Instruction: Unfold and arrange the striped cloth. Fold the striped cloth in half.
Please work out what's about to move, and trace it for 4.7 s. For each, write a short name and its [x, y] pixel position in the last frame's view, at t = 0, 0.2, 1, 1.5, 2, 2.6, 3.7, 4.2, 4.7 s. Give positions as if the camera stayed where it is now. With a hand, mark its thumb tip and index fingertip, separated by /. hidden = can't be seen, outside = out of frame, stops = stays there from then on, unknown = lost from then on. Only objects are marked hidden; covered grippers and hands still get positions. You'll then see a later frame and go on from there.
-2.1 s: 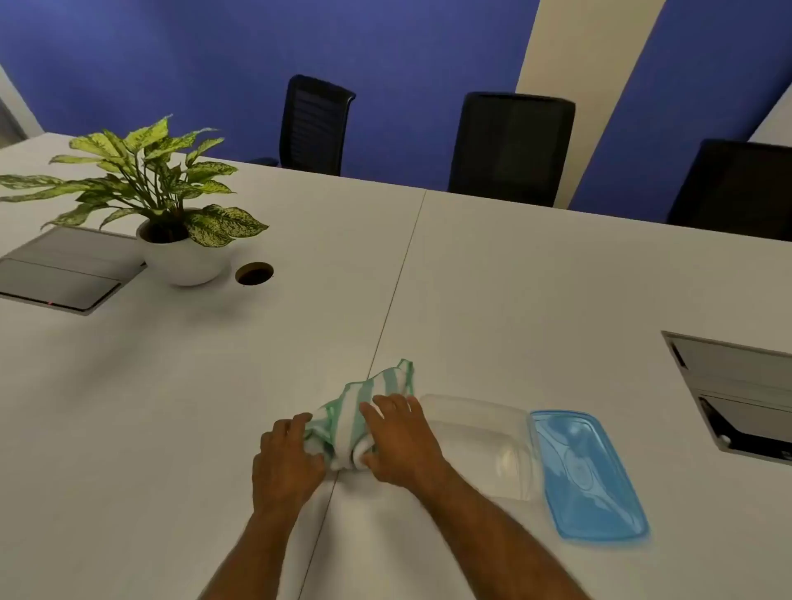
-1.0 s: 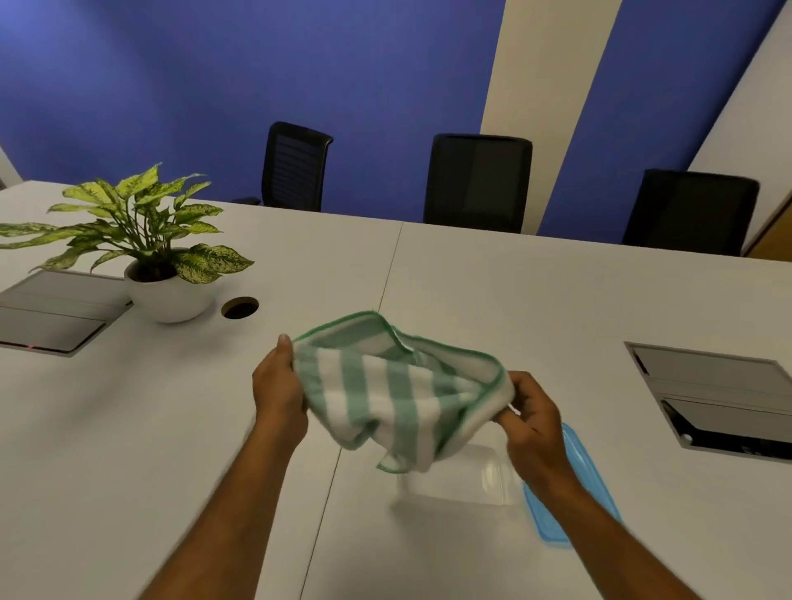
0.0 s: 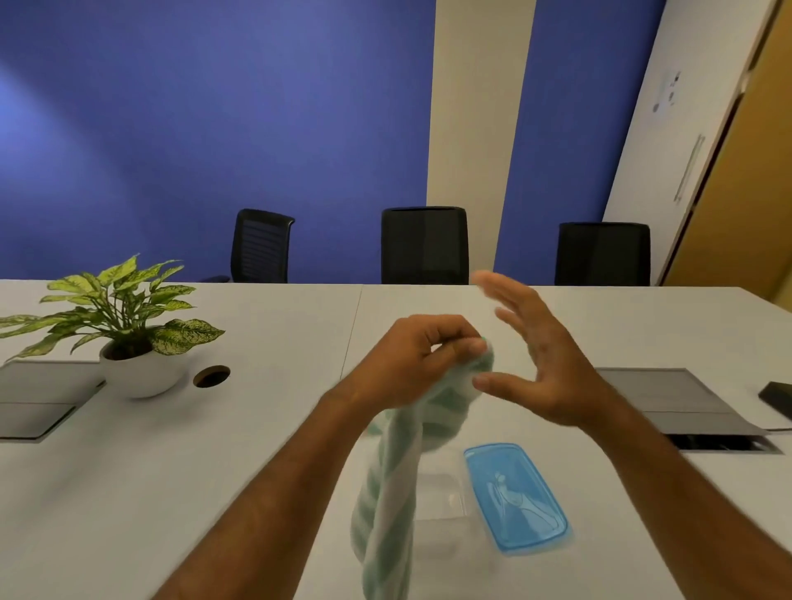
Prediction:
green and white striped cloth: [398, 464] [441, 478] [475, 414] [485, 398] [422, 401] [441, 419] [464, 360] [467, 376] [438, 402]
left hand: [479, 336]/[487, 350] [468, 344]/[476, 349] [361, 387]/[355, 385] [318, 319]/[313, 328] [429, 257]/[420, 258] [472, 308]/[453, 296] [336, 225]/[339, 226] [402, 212]/[394, 231] [418, 211]/[440, 234]
right hand: [468, 374]/[474, 286] [454, 363]/[444, 330] [527, 304]/[534, 304] [574, 314]/[588, 317] [537, 362]/[540, 352] [460, 292]/[458, 290] [614, 201]/[612, 200] [500, 204]/[501, 208] [427, 223]/[440, 221]

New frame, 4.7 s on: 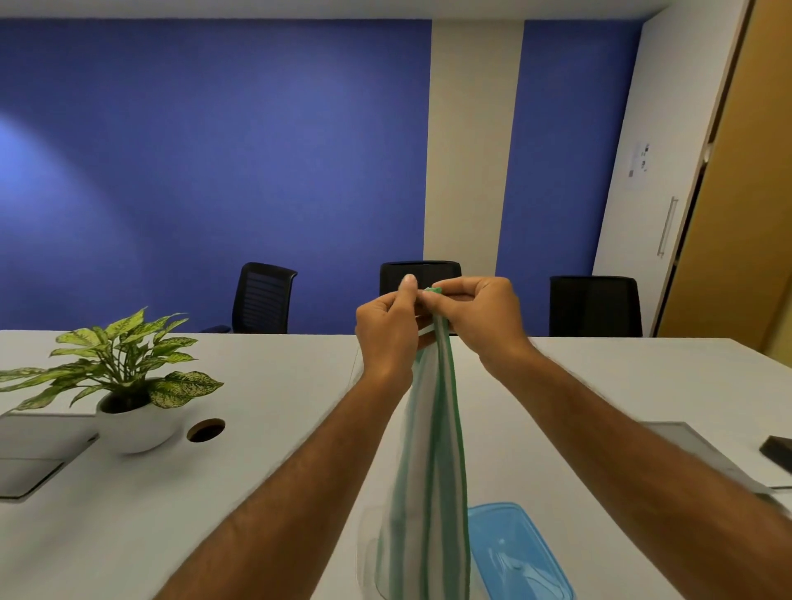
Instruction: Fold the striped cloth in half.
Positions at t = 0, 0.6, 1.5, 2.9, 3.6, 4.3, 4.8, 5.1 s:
green and white striped cloth: [429, 458] [457, 434] [424, 422] [406, 421] [384, 380] [376, 389] [393, 401] [404, 415]
left hand: [409, 279]/[430, 298] [418, 325]/[400, 310] [385, 302]/[376, 288] [439, 255]/[433, 259] [389, 197]/[383, 204] [349, 210]/[341, 215] [283, 270]/[278, 281] [257, 344]/[234, 348]
right hand: [417, 290]/[429, 286] [453, 283]/[446, 281] [478, 292]/[472, 287] [444, 420]/[445, 430] [444, 529]/[450, 511] [472, 544]/[484, 522] [545, 493]/[550, 484] [573, 415]/[601, 413]

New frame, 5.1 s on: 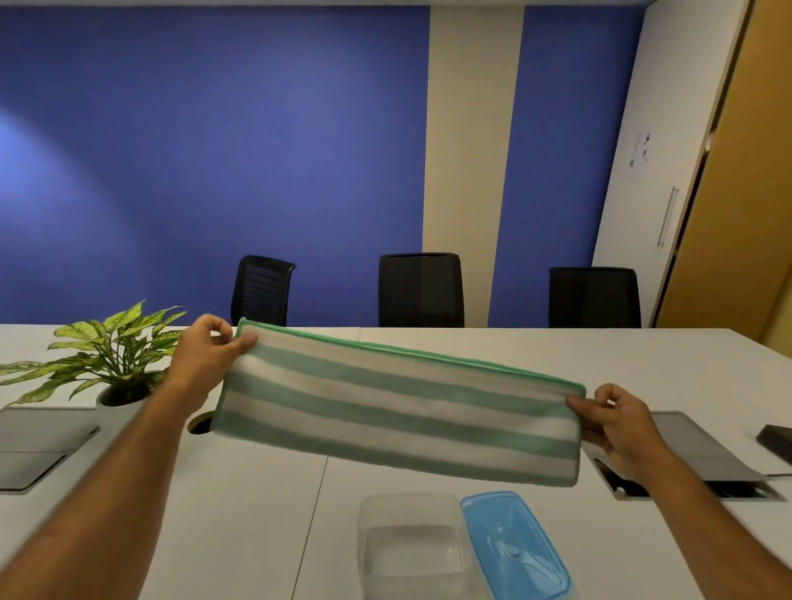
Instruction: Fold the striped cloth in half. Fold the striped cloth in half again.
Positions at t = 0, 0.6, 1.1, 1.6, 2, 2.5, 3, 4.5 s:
green and white striped cloth: [402, 406] [416, 439] [427, 435] [429, 453] [430, 482] [425, 487] [419, 485] [448, 479]
left hand: [255, 336]/[231, 340] [271, 418]/[277, 380] [270, 458]/[284, 394] [287, 445]/[300, 388] [371, 423]/[370, 368] [436, 434]/[424, 368] [442, 360]/[430, 356] [438, 445]/[421, 414]
right hand: [571, 405]/[599, 402] [569, 410]/[559, 401] [600, 442]/[568, 395] [590, 432]/[558, 386] [507, 418]/[487, 366] [432, 441]/[429, 375] [402, 420]/[422, 365] [455, 391]/[446, 389]

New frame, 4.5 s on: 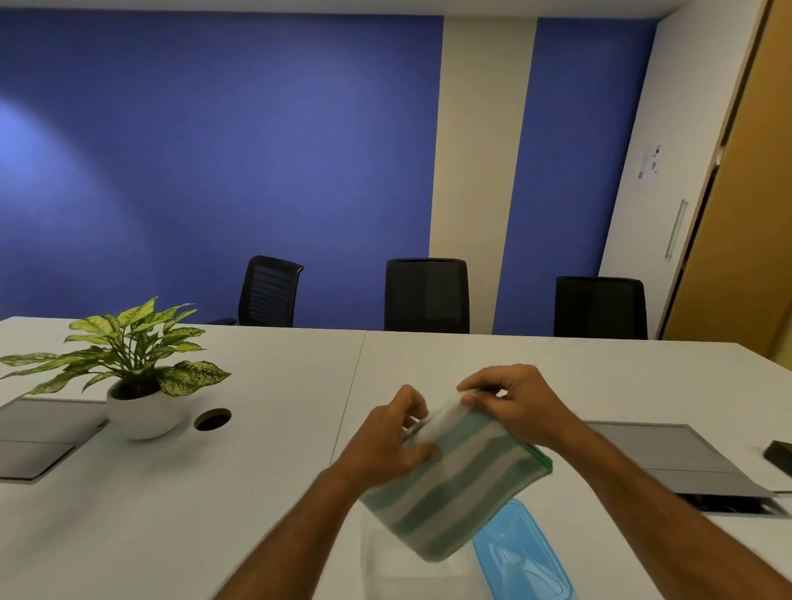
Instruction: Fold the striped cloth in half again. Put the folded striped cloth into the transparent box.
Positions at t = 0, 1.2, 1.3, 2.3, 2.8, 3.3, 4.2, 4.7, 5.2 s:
green and white striped cloth: [455, 480] [450, 424] [452, 423] [460, 422] [460, 431] [458, 445] [456, 445] [443, 441] [446, 460]
left hand: [446, 446]/[430, 415] [382, 377]/[363, 370] [382, 378]/[375, 387] [392, 444]/[392, 373] [404, 456]/[399, 383] [466, 455]/[441, 377] [462, 412]/[425, 360] [447, 414]/[429, 399] [459, 453]/[452, 409]
right hand: [464, 393]/[455, 391] [526, 399]/[519, 384] [525, 399]/[522, 392] [534, 443]/[518, 374] [524, 442]/[507, 378] [466, 443]/[459, 370] [461, 430]/[480, 366] [463, 449]/[483, 382] [455, 424]/[474, 417]

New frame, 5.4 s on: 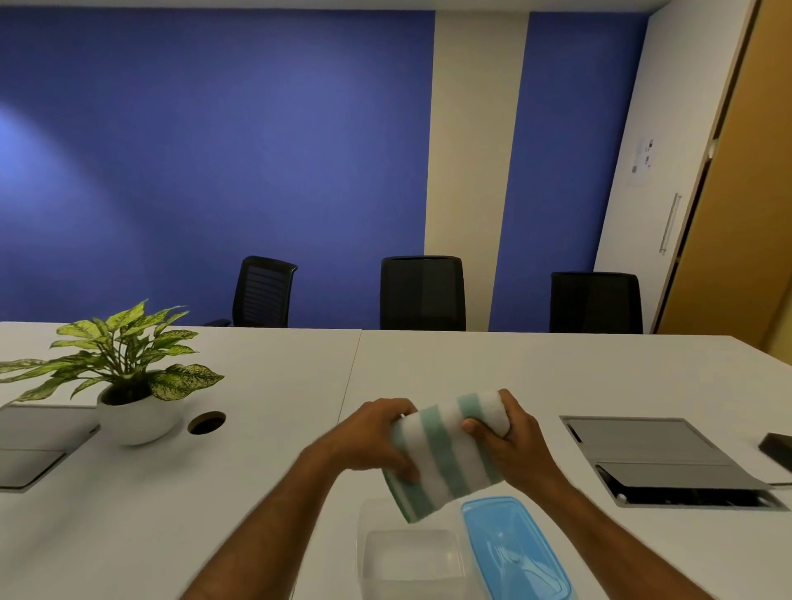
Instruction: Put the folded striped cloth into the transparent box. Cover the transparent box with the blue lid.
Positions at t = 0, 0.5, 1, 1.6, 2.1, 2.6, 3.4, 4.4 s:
green and white striped cloth: [445, 453] [432, 432] [422, 482] [411, 533] [412, 552] stops
blue plastic lid: [515, 550] [515, 550] [515, 550] [515, 550] [515, 550] [515, 550] [515, 545] [483, 493]
left hand: [422, 474]/[422, 424] [383, 423]/[377, 425] [390, 506]/[390, 453] [385, 547]/[385, 506] [397, 553]/[382, 517] [446, 494]/[438, 471] [513, 534]/[482, 537] [420, 458]/[432, 478]
right hand: [463, 419]/[481, 418] [475, 431]/[488, 432] [460, 500]/[449, 446] [448, 541]/[436, 498] [436, 556]/[429, 515] [473, 504]/[459, 483] [573, 585]/[571, 581] [547, 525]/[530, 502]

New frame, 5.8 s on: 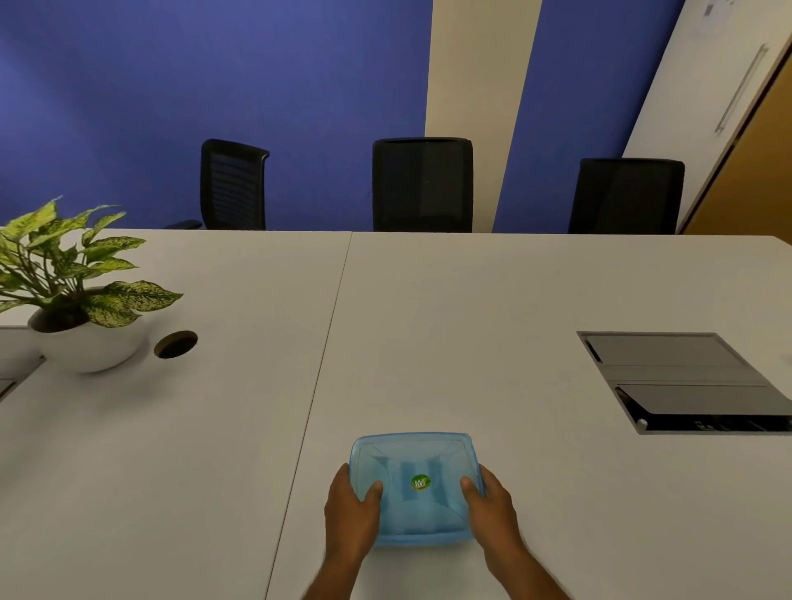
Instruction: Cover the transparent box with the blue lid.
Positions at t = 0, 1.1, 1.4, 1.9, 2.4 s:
left hand: [378, 483]/[362, 467] [373, 466]/[352, 468] [349, 434]/[348, 470] [353, 433]/[358, 471] [352, 440]/[349, 477]
right hand: [464, 482]/[467, 470] [456, 484]/[473, 485] stops

